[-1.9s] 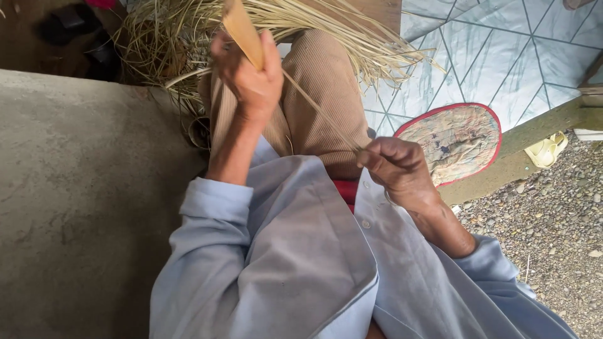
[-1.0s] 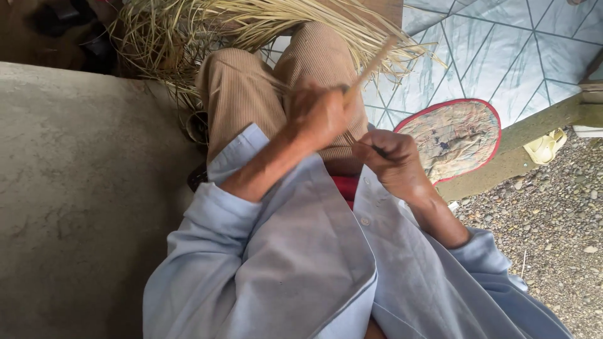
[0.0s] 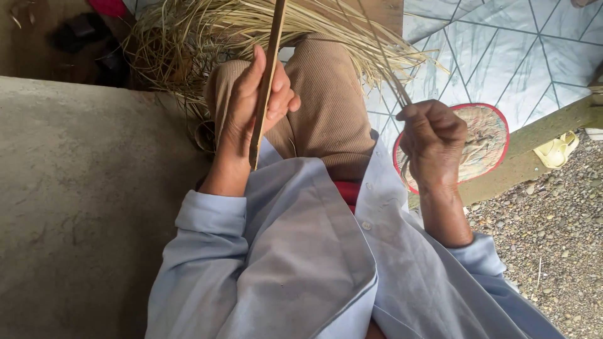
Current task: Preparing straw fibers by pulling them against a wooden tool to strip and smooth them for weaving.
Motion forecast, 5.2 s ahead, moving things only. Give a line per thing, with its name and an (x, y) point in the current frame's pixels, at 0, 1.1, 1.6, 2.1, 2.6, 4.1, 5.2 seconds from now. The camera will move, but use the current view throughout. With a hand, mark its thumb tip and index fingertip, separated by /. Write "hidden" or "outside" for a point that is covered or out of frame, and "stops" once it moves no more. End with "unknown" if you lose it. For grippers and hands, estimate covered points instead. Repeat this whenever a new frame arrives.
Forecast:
flat wooden stick tool: (268, 83) (291, 94) (297, 103) (306, 124) (138, 85) (256, 99) (223, 94)
small bunch of straw strands: (382, 58) (351, 51) (347, 51) (285, 60) (230, 63) (287, 96) (286, 68)
left hand: (251, 52)/(275, 87) (281, 74)/(301, 97) (282, 80)/(306, 107) (327, 114)/(340, 99) (135, 60)/(144, 59) (282, 86)/(284, 93) (241, 89)/(250, 93)
right hand: (411, 109)/(406, 119) (390, 110)/(383, 122) (388, 111)/(381, 123) (344, 123)/(344, 132) (370, 121)/(367, 129) (318, 125)/(314, 127) (361, 99)/(353, 109)

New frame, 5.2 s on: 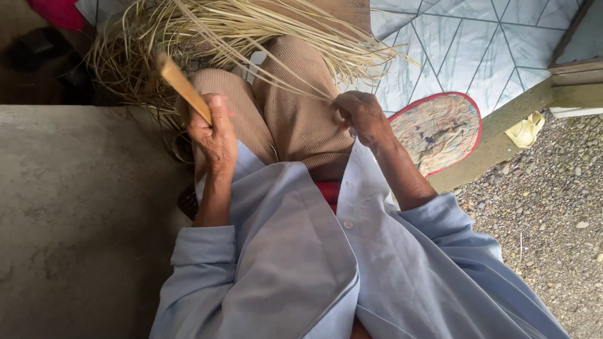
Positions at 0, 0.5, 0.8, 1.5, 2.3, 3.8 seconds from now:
flat wooden stick tool: (196, 102) (338, 144) (355, 137) (251, 23) (362, 101) (215, 26)
small bunch of straw strands: (259, 71) (282, 86) (277, 75) (321, 92) (291, 85) (346, 91)
left hand: (214, 95)/(224, 99) (358, 129)/(347, 119) (372, 117)/(362, 113) (268, 16)/(267, 44) (360, 120)/(359, 116) (224, 23)/(222, 42)
right hand: (337, 96)/(330, 107) (349, 126)/(348, 131) (367, 121)/(366, 124) (397, 149)/(394, 151) (353, 134)/(356, 145) (583, 200)/(586, 210)

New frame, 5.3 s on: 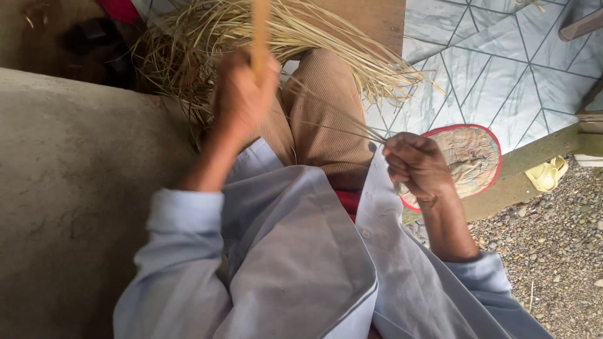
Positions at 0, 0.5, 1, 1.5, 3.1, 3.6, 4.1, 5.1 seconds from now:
flat wooden stick tool: (258, 55) (320, 88) (183, 33) (357, 102) (183, 40) (219, 91) (242, 70) (46, 98)
small bunch of straw strands: (320, 104) (335, 114) (287, 110) (292, 100) (307, 2) (285, 21) (258, 44) (204, 30)
left hand: (270, 65)/(265, 66) (331, 89)/(325, 100) (194, 19)/(195, 40) (361, 118)/(341, 128) (209, 43)/(215, 40) (243, 91)/(245, 86) (268, 75)/(277, 65) (14, 48)/(60, 80)
right hand: (392, 143)/(387, 149) (359, 134)/(358, 144) (393, 179)/(392, 186) (350, 138)/(353, 152) (372, 51)/(375, 49) unknown

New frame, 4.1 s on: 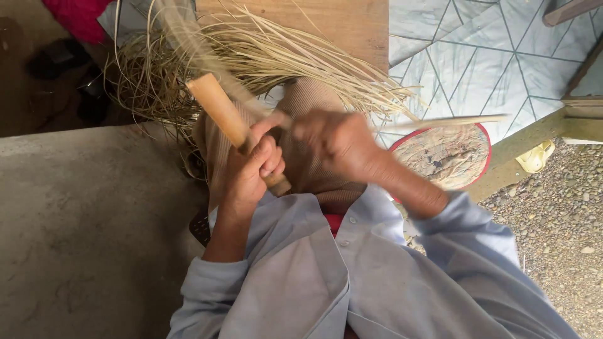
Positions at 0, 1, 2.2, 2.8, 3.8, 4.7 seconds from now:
flat wooden stick tool: (238, 134) (27, 189) hidden (214, 135) (41, 110) (318, 98)
small bunch of straw strands: (254, 105) (193, 88) (218, 137) (273, 111) (255, 119) (312, 146)
left hand: (267, 139)/(275, 122) outside/(39, 163) outside (244, 138)/(241, 145) (64, 93)/(56, 96) (322, 106)/(316, 122)
right hand: (319, 134)/(313, 136) (389, 154)/(387, 152) (289, 153)/(289, 151) (304, 153)/(304, 160) (337, 160)/(338, 173) (322, 178)/(326, 190)

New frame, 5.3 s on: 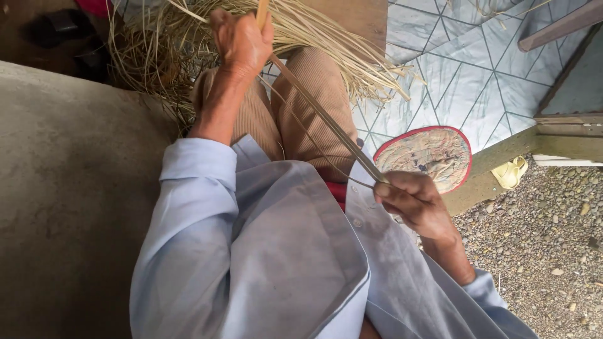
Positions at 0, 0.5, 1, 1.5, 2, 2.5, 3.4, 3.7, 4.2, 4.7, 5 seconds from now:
flat wooden stick tool: (261, 21) (308, 45) (366, 96) (280, 31) (213, 16) (217, 21) (306, 45) (240, 18) (333, 95) (343, 76) (259, 25)
small bunch of straw strands: (316, 108) (324, 96) (305, 75) (326, 121) (379, 129) (332, 102) (333, 106) (320, 114) (359, 120) (358, 115) (316, 105)
left hand: (269, 13)/(259, 32) (318, 52)/(312, 43) (376, 101)/(357, 108) (292, 28)/(284, 48) (220, 9)/(218, 26) (254, 31)/(241, 33) (318, 43)/(320, 67) (249, 8)/(248, 28) (348, 94)/(350, 83) (356, 71)/(349, 83) (269, 14)/(273, 33)
right hand: (381, 188)/(381, 204) (358, 150)/(353, 150) (353, 127)/(352, 143) (384, 218)/(381, 220) (564, 241)/(568, 225) (427, 155)/(415, 157) (360, 159)/(361, 170) (397, 201)/(398, 215) (387, 144)/(388, 159) (366, 139)/(372, 153) (370, 178)/(377, 195)

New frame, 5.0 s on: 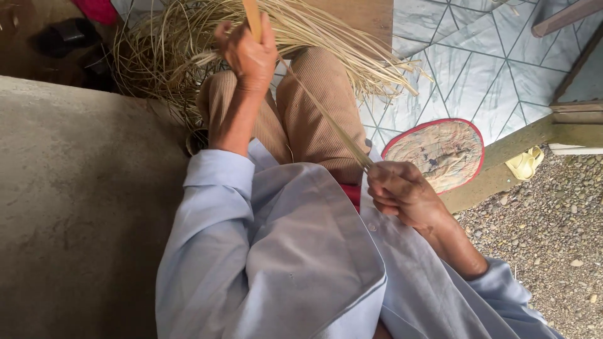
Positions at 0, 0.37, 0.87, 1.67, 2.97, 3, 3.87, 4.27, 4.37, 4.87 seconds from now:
flat wooden stick tool: (254, 24) (210, 13) (391, 116) (214, 24) (260, 28) (253, 26) (388, 126) (363, 64) (336, 52) (247, 21)
small bunch of straw strands: (316, 104) (308, 110) (314, 90) (362, 151) (314, 106) (312, 104) (314, 93) (357, 131) (348, 137) (393, 158)
left hand: (264, 13)/(269, 32) (226, 1)/(227, 22) (390, 126)/(373, 131) (220, 23)/(221, 42) (271, 15)/(277, 36) (263, 12)/(270, 33) (398, 137)/(377, 142) (368, 76)/(355, 99) (345, 56)/(333, 82) (253, 21)/(252, 40)
right hand: (373, 176)/(381, 193) (386, 180)/(385, 197) (364, 146)/(369, 163) (533, 276)/(522, 282) (363, 177)/(372, 196) (364, 180)/(376, 202) (367, 149)/(375, 167) (374, 187)/(371, 195) (376, 212)/(380, 219) (560, 295)/(541, 293)

